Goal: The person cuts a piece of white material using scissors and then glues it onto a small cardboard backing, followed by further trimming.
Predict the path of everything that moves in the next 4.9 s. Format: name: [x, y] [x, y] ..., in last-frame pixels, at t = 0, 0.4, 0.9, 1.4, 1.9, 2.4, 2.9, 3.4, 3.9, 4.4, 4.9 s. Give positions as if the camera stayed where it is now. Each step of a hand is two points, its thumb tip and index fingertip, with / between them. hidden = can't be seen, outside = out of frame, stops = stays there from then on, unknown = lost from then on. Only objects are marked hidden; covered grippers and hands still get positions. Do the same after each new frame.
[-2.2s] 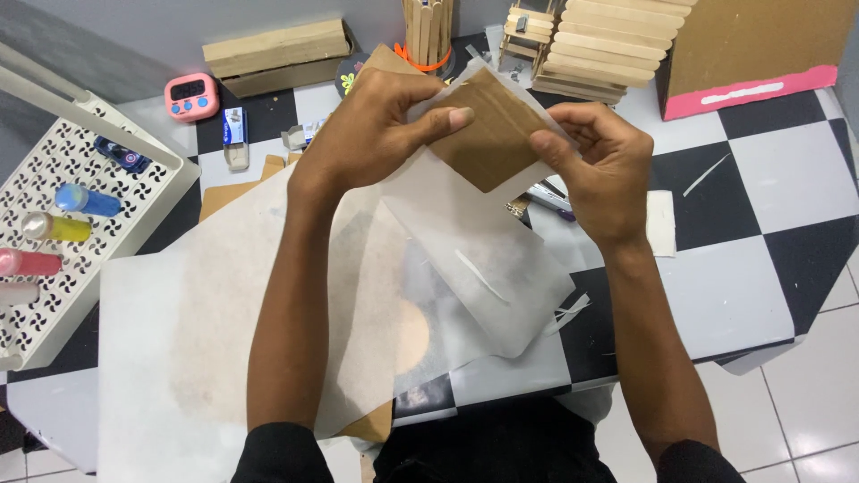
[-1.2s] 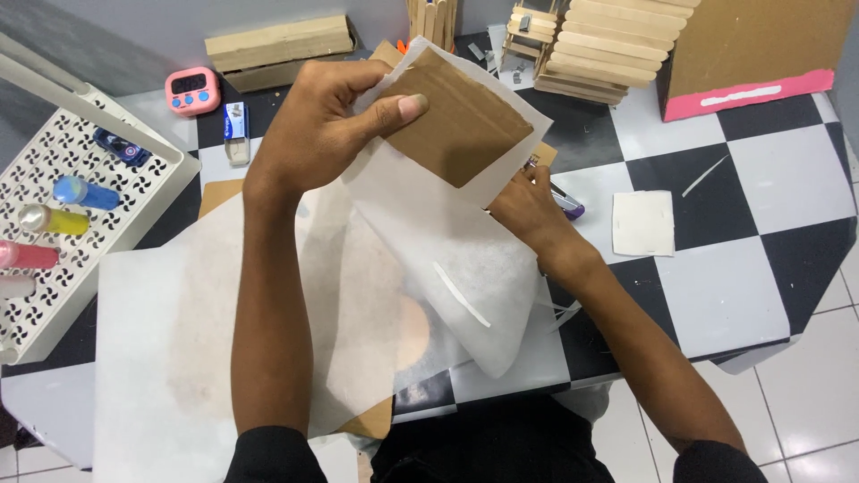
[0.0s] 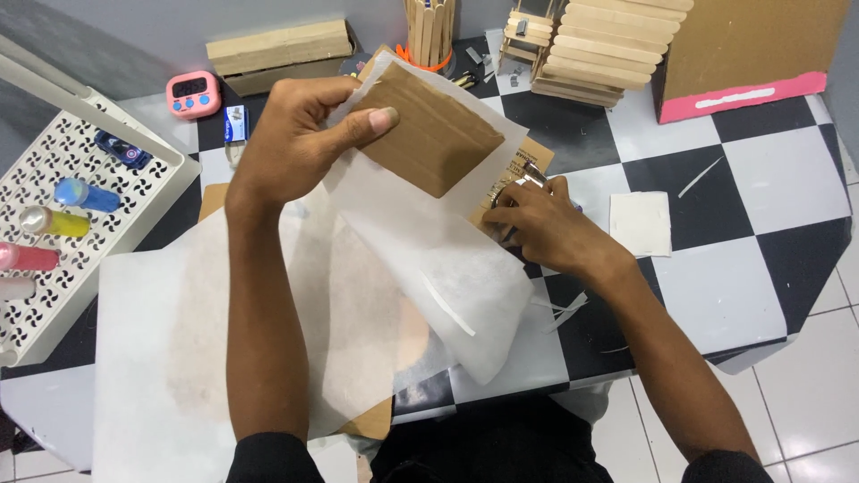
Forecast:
small brown cardboard rectangle: [425, 130] [412, 129] [439, 131] [439, 125] [435, 127] [439, 129] [444, 132] [444, 129] [451, 132] [461, 137] [465, 138]
black-handled scissors: [510, 221] [517, 195] [531, 213] [567, 204] [572, 231] [520, 245] [505, 238] [504, 236] [503, 234] stops
left hand: [390, 113]/[340, 140] [375, 113]/[328, 142] [411, 115]/[348, 134] [407, 107]/[363, 136] [404, 110]/[345, 134] [407, 111]/[352, 132] [415, 112]/[352, 131] [416, 111]/[353, 130] [423, 112]/[359, 130] [433, 117]/[378, 139] [437, 118]/[382, 140]
right hand: [546, 230]/[486, 224] [524, 193]/[514, 174] [539, 226]/[534, 182] [575, 217]/[561, 175] [563, 261]/[541, 209] [527, 279]/[502, 225] [513, 278]/[492, 222] stops

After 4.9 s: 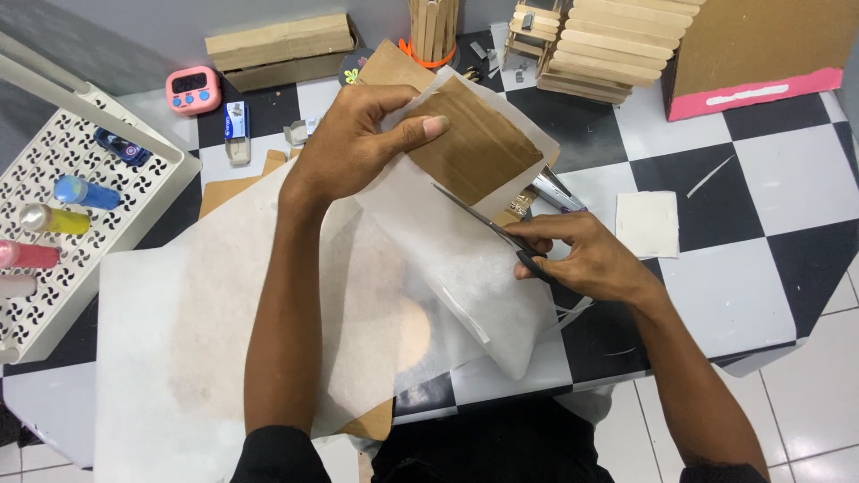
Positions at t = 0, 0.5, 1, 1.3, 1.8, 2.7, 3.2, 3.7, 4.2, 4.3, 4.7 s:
small brown cardboard rectangle: [470, 140] [479, 144] [488, 148] [490, 150] [490, 150] [491, 154] [494, 156] [494, 154] [478, 174] [473, 175] [472, 178]
black-handled scissors: [503, 232] [501, 231] [501, 229] [500, 229] [498, 230] [499, 232] [497, 232] [498, 236] [568, 154] [557, 151] [591, 137]
left hand: [441, 119]/[384, 141] [452, 122]/[392, 143] [460, 125]/[406, 149] [466, 128]/[400, 144] [466, 130]/[413, 152] [465, 136]/[461, 142] [466, 139]/[464, 145] [468, 135]/[463, 141] [445, 159]/[444, 157] [445, 157]/[444, 157] [442, 151]/[442, 163]
right hand: [515, 277]/[500, 228] [511, 274]/[499, 223] [508, 268]/[495, 219] [509, 268]/[495, 220] [504, 266]/[490, 224] [493, 257]/[487, 226] [491, 260]/[488, 236] [494, 264]/[489, 233] [516, 222]/[551, 147] [504, 207]/[535, 151] [527, 193]/[554, 154]

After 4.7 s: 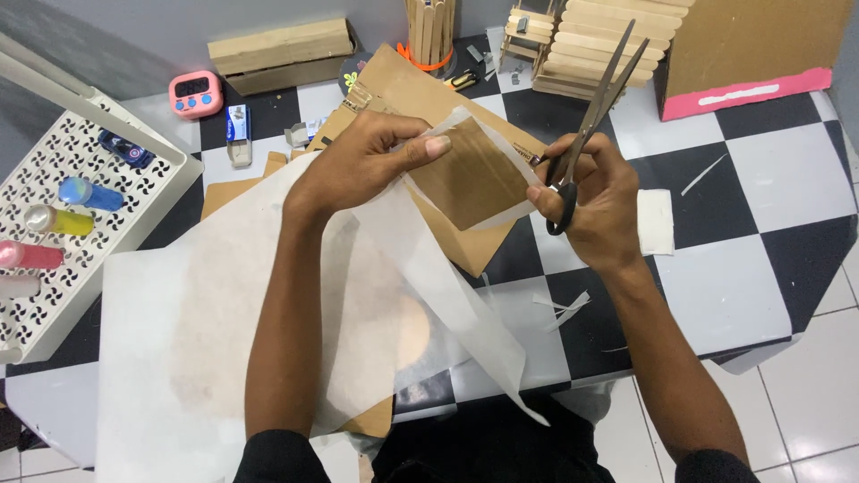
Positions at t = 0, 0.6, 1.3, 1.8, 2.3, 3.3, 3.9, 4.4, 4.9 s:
small brown cardboard rectangle: [468, 174] [514, 206] [533, 245] stops
small white fabric piece: hidden [462, 157] [442, 194] [452, 196] [456, 185] [487, 175] [487, 194] [479, 204] [480, 214]
black-handled scissors: [584, 134] [593, 131] [552, 194] [542, 189] [544, 173] [508, 113] [547, 138] [589, 228] [561, 217]
left hand: [439, 149]/[440, 161] [436, 141]/[436, 162] [438, 173]/[436, 183] [454, 153]/[466, 144] [449, 173]/[445, 219] [464, 190]/[436, 171] [460, 183]/[457, 199] [455, 194]/[443, 203] [457, 203]/[443, 211]
right hand: [523, 189]/[549, 151] [543, 188]/[565, 148] [581, 244]/[544, 187] [577, 234]/[531, 191] [573, 225]/[537, 181] [480, 153]/[491, 124] [525, 192]/[531, 163] [587, 267]/[578, 247] [570, 263]/[552, 233]

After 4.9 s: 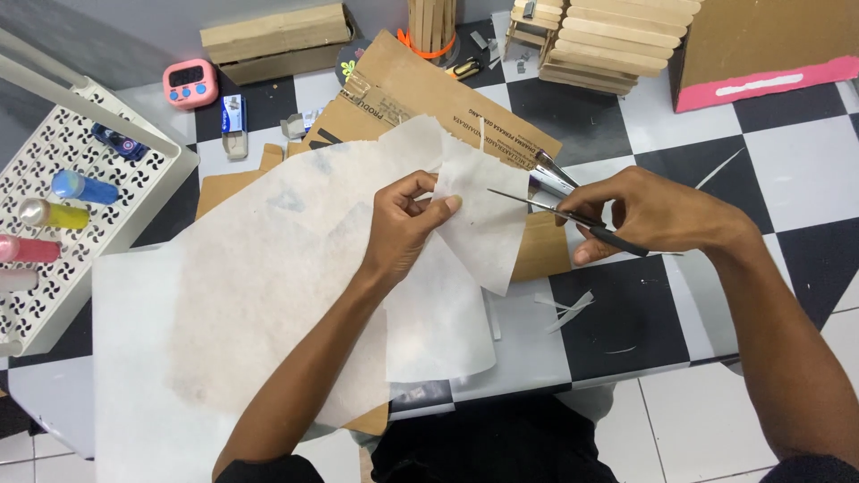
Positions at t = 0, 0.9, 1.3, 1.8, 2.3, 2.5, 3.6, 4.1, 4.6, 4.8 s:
small brown cardboard rectangle: [541, 248] [541, 248] [541, 248] [541, 248] [541, 248] [541, 248] [512, 258] [493, 197] [458, 173] [434, 192]
small white fabric piece: [481, 212] [475, 218] [476, 220] [485, 231] [485, 242] [438, 214] [409, 181] [383, 193] [418, 214] [423, 219]
black-handled scissors: [566, 216] [558, 212] [551, 208] [539, 207] [538, 202] [550, 157] [559, 196] stops
left hand: [457, 200]/[442, 208] [479, 198]/[452, 182] [482, 201]/[455, 184] [497, 213]/[476, 182] [500, 221]/[485, 191] [443, 183]/[432, 166] [401, 187]/[386, 154] [399, 198]/[365, 171] [408, 195]/[403, 195] [421, 193]/[403, 195]
right hand: [574, 264]/[556, 232] [562, 257]/[555, 231] [557, 259]/[551, 231] [549, 256]/[544, 225] [544, 249]/[540, 218] [541, 205]/[547, 164] [520, 235]/[520, 226] [532, 174]/[533, 170] [517, 161]/[517, 157] [487, 185]/[485, 180]

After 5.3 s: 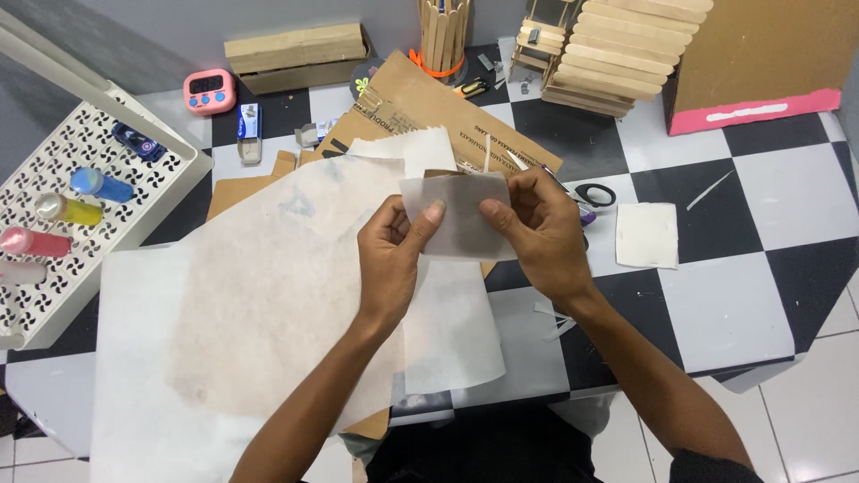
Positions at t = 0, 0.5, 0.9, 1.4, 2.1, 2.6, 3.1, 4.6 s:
small brown cardboard rectangle: [466, 215] [472, 220] [473, 222] [468, 225] [461, 223] [448, 219] [441, 225] [439, 189]
small white fabric piece: [456, 217] [464, 219] [464, 222] [462, 225] [458, 223] [446, 218] [440, 224] [439, 183]
purple and chrome stapler: [584, 215] [584, 215] [584, 215] [584, 215] [584, 215] [584, 215] [566, 198] [560, 210]
left hand: [439, 208]/[436, 207] [446, 209]/[446, 212] [448, 214]/[451, 211] [443, 207]/[450, 202] [433, 215]/[436, 210] [414, 212]/[419, 211] [416, 215]/[419, 217] [457, 217]/[450, 211]
right hand: [485, 205]/[496, 198] [490, 204]/[495, 191] [493, 201]/[497, 190] [490, 204]/[493, 191] [485, 217]/[485, 196] [544, 160]/[541, 154] [584, 196]/[575, 188] [472, 208]/[471, 199]

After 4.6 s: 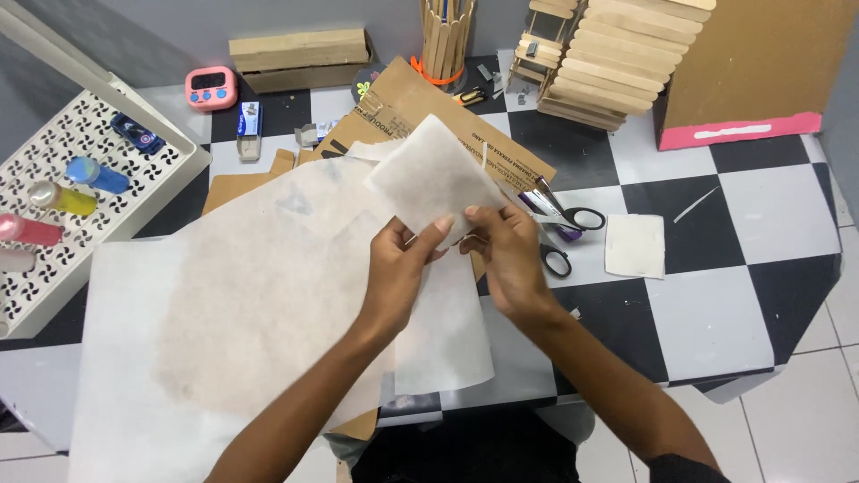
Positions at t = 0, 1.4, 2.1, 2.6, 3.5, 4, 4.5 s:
small brown cardboard rectangle: [438, 185] [434, 179] [435, 173] [440, 176] [445, 180] [455, 188] [459, 191]
small white fabric piece: [436, 182] [433, 177] [434, 170] [440, 173] [444, 178] [454, 185] [458, 188]
purple and chrome stapler: [553, 213] [549, 219] [495, 261] [488, 258] [484, 256] [486, 262] [489, 263]
left hand: [453, 216]/[446, 211] [446, 218]/[446, 208] [448, 216]/[448, 214] [444, 222]/[437, 249] [446, 230]/[446, 238] [458, 229]/[456, 249] [460, 225]/[460, 252]
right hand: [467, 208]/[466, 200] [540, 218]/[562, 180] [494, 252]/[471, 220] [490, 235]/[464, 227] [474, 232]/[463, 225] [472, 237]/[464, 226] [473, 240]/[469, 235]

